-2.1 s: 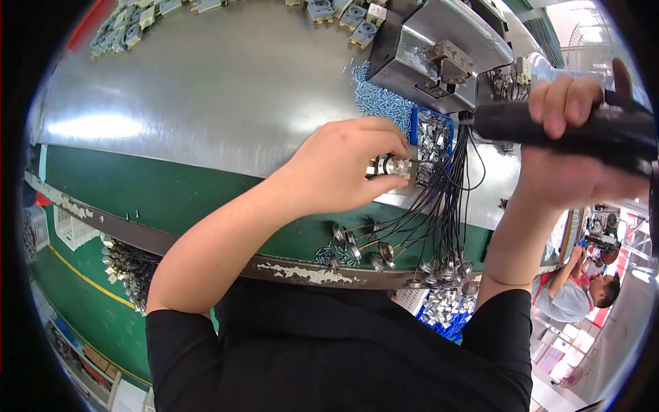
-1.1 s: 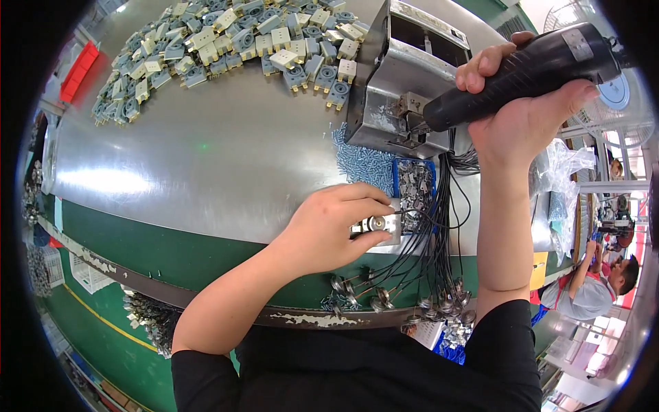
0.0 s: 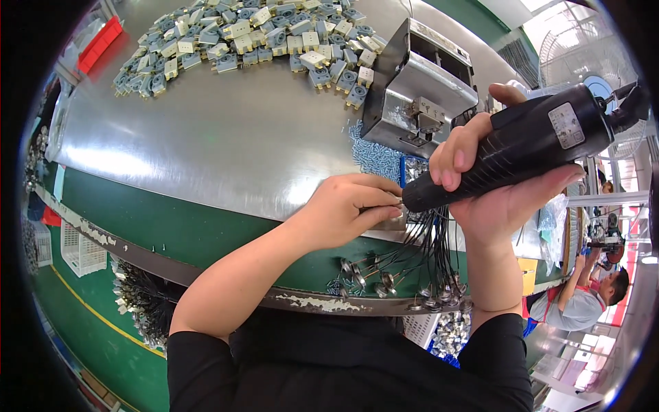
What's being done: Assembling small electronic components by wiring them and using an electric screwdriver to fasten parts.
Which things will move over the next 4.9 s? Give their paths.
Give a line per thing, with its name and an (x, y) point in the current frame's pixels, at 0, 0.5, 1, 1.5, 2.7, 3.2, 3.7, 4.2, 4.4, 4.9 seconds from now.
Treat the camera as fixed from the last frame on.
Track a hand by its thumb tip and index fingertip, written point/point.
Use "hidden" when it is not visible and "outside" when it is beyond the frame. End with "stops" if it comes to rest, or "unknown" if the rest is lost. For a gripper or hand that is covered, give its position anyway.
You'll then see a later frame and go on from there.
black electric screwdriver: (515, 146) (510, 155) (500, 153) (495, 152) (496, 152) (499, 152) (497, 153) hidden hidden hidden
left hand: (393, 216)/(396, 207) (393, 221)/(390, 211) (393, 223)/(389, 203) (392, 223)/(383, 206) (392, 225)/(388, 197) (392, 226)/(388, 198) (392, 227)/(385, 199) (391, 221)/(387, 202) (392, 218)/(390, 200) (396, 221)/(395, 201)
right hand: (595, 182)/(479, 73) (592, 193)/(473, 81) (579, 189)/(458, 80) (571, 188)/(448, 84) stops

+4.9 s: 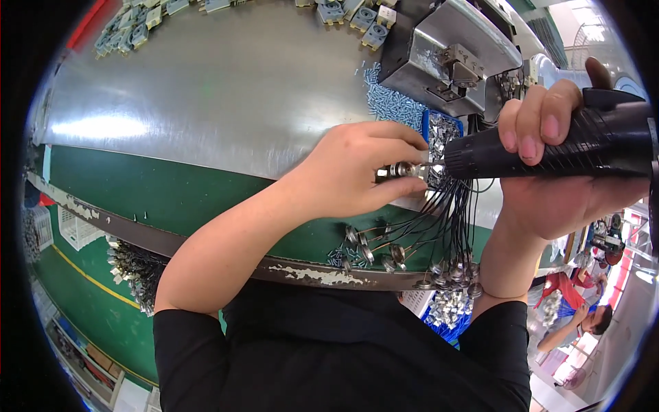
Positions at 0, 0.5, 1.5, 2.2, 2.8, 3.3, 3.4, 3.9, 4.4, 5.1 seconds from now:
black electric screwdriver: hidden (558, 141) (531, 145) (533, 152) (547, 75) stops
thermostat assembly with metal capsule and wire: (402, 170) (403, 169) (399, 164) (399, 163) (404, 192) (400, 166) (400, 168) (398, 166) (565, 87) hidden
left hand: (417, 187)/(419, 162) (414, 182)/(416, 156) (409, 185)/(404, 160) (410, 182)/(406, 159) (407, 200)/(416, 183) (405, 182)/(403, 152) (406, 183)/(402, 152) (405, 174)/(387, 130) (401, 234)/(409, 208) (412, 221)/(424, 190)

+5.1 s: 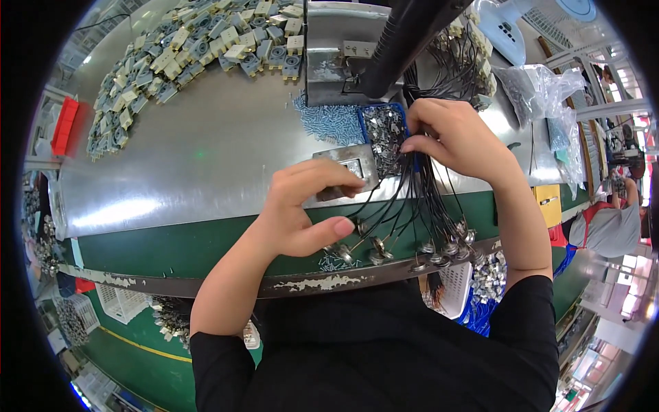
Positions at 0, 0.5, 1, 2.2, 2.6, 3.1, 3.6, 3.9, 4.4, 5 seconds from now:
round metal capsule with black wire: (359, 227) (251, 203) (270, 197) (336, 232) (331, 237) (332, 205) (328, 195) (305, 144) (321, 182) (323, 162)
left hand: (357, 214)/(359, 184) (291, 220)/(293, 197) (294, 192)/(296, 171) (314, 254)/(349, 212) (323, 291)/(328, 228) (338, 232)/(317, 206) (322, 204)/(326, 188) (297, 149)/(296, 143) (297, 168)/(351, 196) (331, 172)/(336, 154)
right hand: (404, 146)/(417, 126) (345, 217)/(331, 181) (334, 199)/(323, 189) (362, 240)/(371, 226) (353, 238)/(367, 232) (347, 201)/(349, 200) (344, 194)/(345, 191) (329, 186)/(307, 151) (361, 177)/(328, 164) (350, 198)/(320, 160)

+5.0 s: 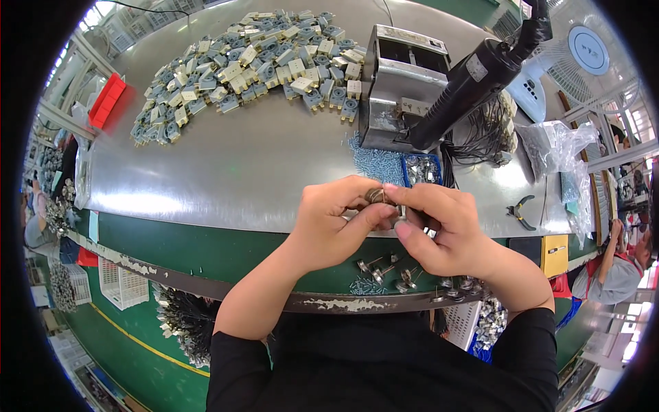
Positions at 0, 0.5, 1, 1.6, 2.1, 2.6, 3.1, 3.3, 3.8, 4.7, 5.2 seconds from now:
round metal capsule with black wire: (377, 197) (376, 211) (368, 189) (368, 188) (372, 197) (375, 218) (371, 201) (388, 199) (409, 222) (451, 175) (482, 172)
grey and cream switch housing: hidden hidden hidden hidden hidden hidden hidden hidden (149, 141) (245, 179) (367, 195)
left hand: (383, 206)/(389, 191) (376, 213)/(393, 223) (378, 192)/(382, 193) (377, 192)/(375, 199) (374, 196)/(384, 209) (381, 226)/(384, 216) (379, 211)/(382, 200) (375, 211)/(371, 196) (172, 147)/(157, 134) (225, 176)/(241, 156) (363, 201)/(368, 148)
right hand: (398, 227)/(381, 193) (410, 207)/(378, 190) (392, 208)/(364, 171) (397, 206)/(373, 175) (402, 212)/(379, 185) (417, 204)/(408, 187) (427, 198)/(422, 192) (429, 197)/(425, 193) (438, 188)/(437, 180) (450, 181)/(440, 167) (460, 174)/(452, 166)

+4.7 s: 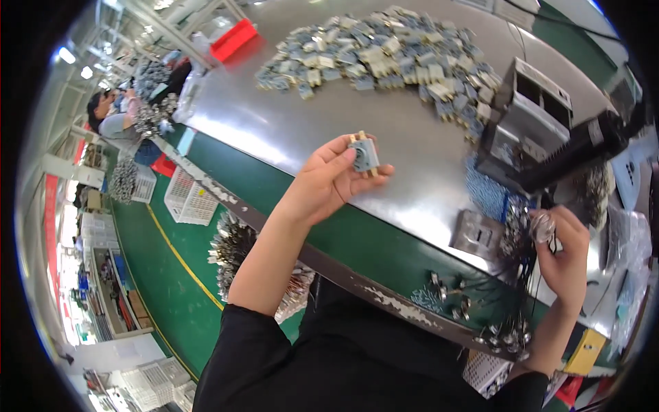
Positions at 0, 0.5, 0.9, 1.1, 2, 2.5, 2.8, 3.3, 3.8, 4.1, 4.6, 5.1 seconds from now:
round metal capsule with black wire: (543, 227) (569, 234) (568, 231) (570, 232) (571, 243) (555, 258) (534, 274) (551, 214) (522, 196) (491, 211) (478, 234) (479, 236)
grey and cream switch housing: (364, 154) (472, 212) (484, 227) (472, 233) (479, 235) (479, 235) (479, 235) (478, 234) (478, 233) (487, 235) (475, 236) (472, 235)
left hand: (346, 144)/(366, 133) (469, 215)/(486, 170) (482, 241)/(493, 210) (473, 241)/(478, 227) (378, 97)/(376, 87) (377, 93)/(371, 87) (450, 148)/(456, 145) (476, 237)/(483, 228) (474, 247)/(483, 225) (485, 224)/(499, 191) (472, 243)/(480, 220) (475, 248)/(485, 227)
right hand: (540, 232)/(537, 215) (551, 228)/(547, 217) (551, 230)/(549, 217) (551, 230)/(550, 219) (545, 239)/(545, 233) (539, 247)/(538, 239) (535, 288)/(537, 274) (559, 248)/(542, 231) (528, 227)/(524, 211) (508, 237)/(509, 218) (501, 243)/(498, 230) (501, 252)/(497, 240)

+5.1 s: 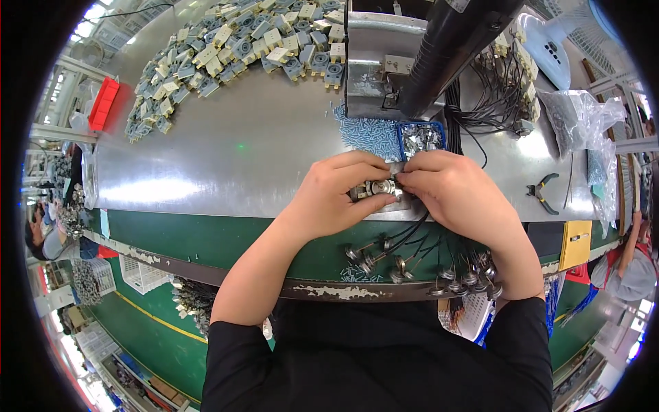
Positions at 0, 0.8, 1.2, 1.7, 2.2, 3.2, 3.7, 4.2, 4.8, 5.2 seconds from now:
right hand: (418, 194)/(407, 183) (418, 179)/(403, 170) (418, 174)/(402, 162) (408, 176)/(399, 162) (407, 176)/(393, 161) (404, 178)/(397, 155) (410, 176)/(405, 156) (404, 181)/(402, 165) stops

